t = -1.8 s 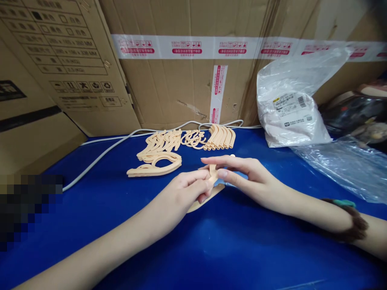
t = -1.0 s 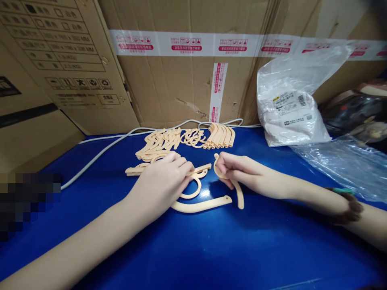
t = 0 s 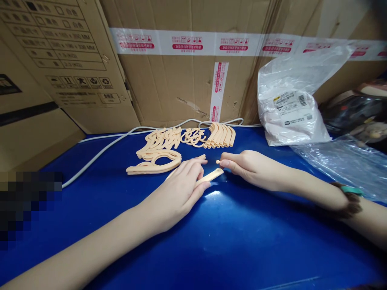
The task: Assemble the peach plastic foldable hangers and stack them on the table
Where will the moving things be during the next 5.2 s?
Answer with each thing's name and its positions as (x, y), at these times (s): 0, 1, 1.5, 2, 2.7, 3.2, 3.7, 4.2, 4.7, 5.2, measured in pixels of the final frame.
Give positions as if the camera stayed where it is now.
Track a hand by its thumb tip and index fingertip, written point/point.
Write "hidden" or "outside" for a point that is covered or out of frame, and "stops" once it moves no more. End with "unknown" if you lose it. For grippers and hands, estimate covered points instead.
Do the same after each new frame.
peach foldable hanger: (204, 178) (209, 177) (210, 180) (210, 180) (210, 181) (211, 183) (207, 192) (207, 197) (203, 203) (201, 196)
peach hanger end extension: (220, 163) (226, 171) (229, 176) (229, 175) (230, 177) (232, 179) (238, 186) (238, 189) (238, 180) (242, 186)
left hand: (208, 181)/(204, 186) (209, 183)/(212, 183) (208, 186)/(212, 186) (209, 187)/(214, 184) (209, 188)/(214, 186) (209, 190)/(216, 186) (217, 199)/(212, 191) (222, 211)/(210, 173) (204, 180)/(209, 173) (193, 175)/(198, 174)
right hand: (220, 164)/(231, 173) (223, 178)/(226, 177) (222, 183)/(229, 179) (222, 182)/(229, 180) (222, 182)/(231, 179) (221, 185)/(234, 182) (227, 194)/(239, 186) (226, 221)/(228, 187) (226, 195)/(238, 180) (228, 208)/(237, 184)

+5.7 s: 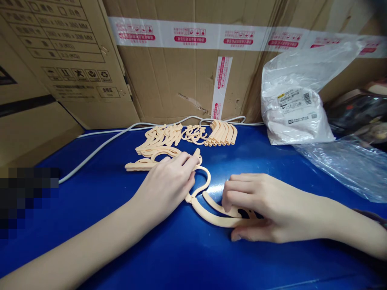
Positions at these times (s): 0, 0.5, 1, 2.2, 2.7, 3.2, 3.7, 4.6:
peach foldable hanger: (200, 196) (200, 196) (205, 196) (211, 196) (210, 199) (157, 146) (158, 153) (159, 153)
peach hanger end extension: (229, 211) (240, 206) (229, 183) (232, 186) (230, 187) hidden hidden hidden
left hand: (192, 171)/(199, 164) (193, 172)/(201, 165) (199, 177)/(202, 177) (216, 212)/(214, 164) (218, 223)/(220, 182) (160, 157)/(160, 134) (165, 161)/(163, 141) (161, 161)/(162, 141)
right hand: (233, 238)/(238, 220) (231, 216)/(230, 215) (227, 198)/(223, 185) (232, 228)/(213, 187) (231, 179)/(227, 173) (228, 186)/(219, 171) unknown

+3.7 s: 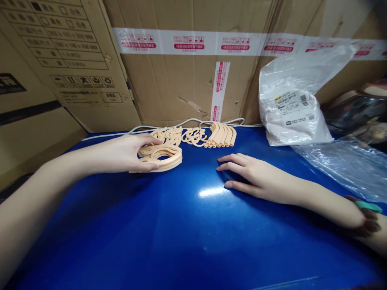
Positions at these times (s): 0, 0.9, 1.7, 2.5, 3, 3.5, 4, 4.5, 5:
peach foldable hanger: (160, 155) (160, 155) (160, 154) (151, 158) stops
left hand: (166, 163)/(164, 144) (163, 162)/(163, 144) (164, 163)/(164, 144) (207, 189)/(208, 168) unknown

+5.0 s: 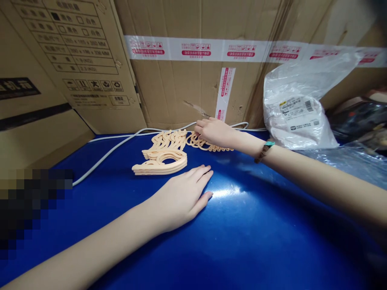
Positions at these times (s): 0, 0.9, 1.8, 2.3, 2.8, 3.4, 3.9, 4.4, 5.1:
peach hanger hook: hidden (203, 121) (226, 170) (213, 161) (211, 161) (232, 164) (232, 162) (230, 165) (234, 158)
peach curved hanger arm: hidden hidden (238, 140) (239, 159) (222, 179) (210, 180) (196, 203) (198, 187) (194, 181)
right hand: (199, 134)/(197, 133) (206, 131)/(208, 135) (240, 153)/(241, 145) (242, 153)/(241, 157) (233, 192)/(227, 192) (233, 165)/(220, 163) (229, 170)/(221, 166) (227, 177)/(225, 175) (230, 171)/(223, 167)

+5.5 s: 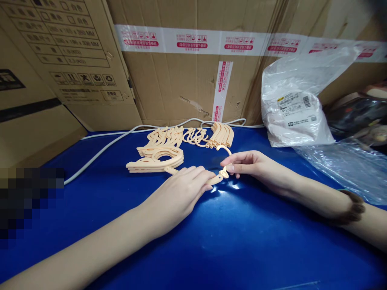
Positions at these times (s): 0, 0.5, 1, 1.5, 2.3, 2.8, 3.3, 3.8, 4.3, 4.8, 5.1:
peach hanger hook: (229, 158) (229, 156) (230, 159) (231, 160) (232, 160) (232, 160) (231, 161) (231, 162) (229, 163) (222, 161) (214, 161)
peach curved hanger arm: (193, 178) (192, 180) (192, 179) (192, 177) (193, 179) (192, 178) (190, 178) (190, 179) (191, 180) (199, 193) (194, 202)
left hand: (211, 185)/(215, 185) (209, 186)/(212, 185) (209, 187)/(213, 186) (206, 186)/(211, 180) (202, 188)/(209, 186) (201, 188)/(206, 187) (200, 189)/(205, 189) (200, 188)/(205, 188) (203, 189)/(206, 189) (215, 189)/(214, 189) (218, 185)/(210, 188)
right hand: (225, 170)/(220, 167) (227, 171)/(222, 168) (227, 173)/(222, 171) (224, 173)/(223, 174) (221, 177)/(222, 176) (221, 175)/(222, 177) (220, 178)/(221, 178) (220, 180)/(221, 180) (221, 180)/(221, 181) (224, 179)/(212, 163) (226, 179)/(213, 166)

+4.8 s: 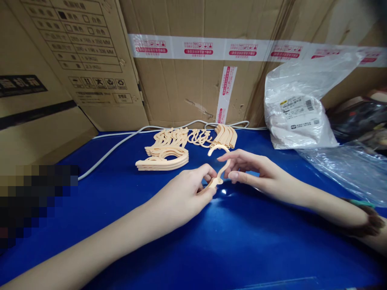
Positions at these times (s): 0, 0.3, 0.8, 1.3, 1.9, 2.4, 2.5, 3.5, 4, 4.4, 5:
peach hanger hook: (227, 160) (219, 160) (215, 164) (215, 163) (215, 164) (216, 164) (216, 164) (214, 163) (212, 161) (213, 161) (216, 164)
peach curved hanger arm: (204, 189) (199, 197) (195, 200) (196, 200) (195, 200) (195, 201) (196, 200) (194, 199) (193, 196) (192, 197) (192, 200)
peach curved hanger arm: hidden hidden (233, 138) (233, 138) (233, 137) (244, 143) (243, 143) (235, 182) (230, 186) stops
left hand: (220, 185)/(219, 186) (223, 182)/(215, 185) (218, 182)/(214, 181) (221, 184)/(214, 181) (219, 183)/(215, 183) (221, 183)/(215, 183) (223, 184)/(215, 183) (217, 180)/(214, 181) (213, 174)/(212, 178) (213, 174)/(217, 176) (218, 178)/(223, 181)
right hand: (229, 177)/(217, 162) (230, 176)/(218, 165) (236, 142)/(233, 140) (228, 133)/(235, 131) (233, 132)/(236, 127) (244, 137)/(242, 135) (244, 138)/(244, 138) (233, 188)/(234, 187) (223, 191)/(228, 189) (223, 187)/(227, 186) (222, 187)/(229, 189)

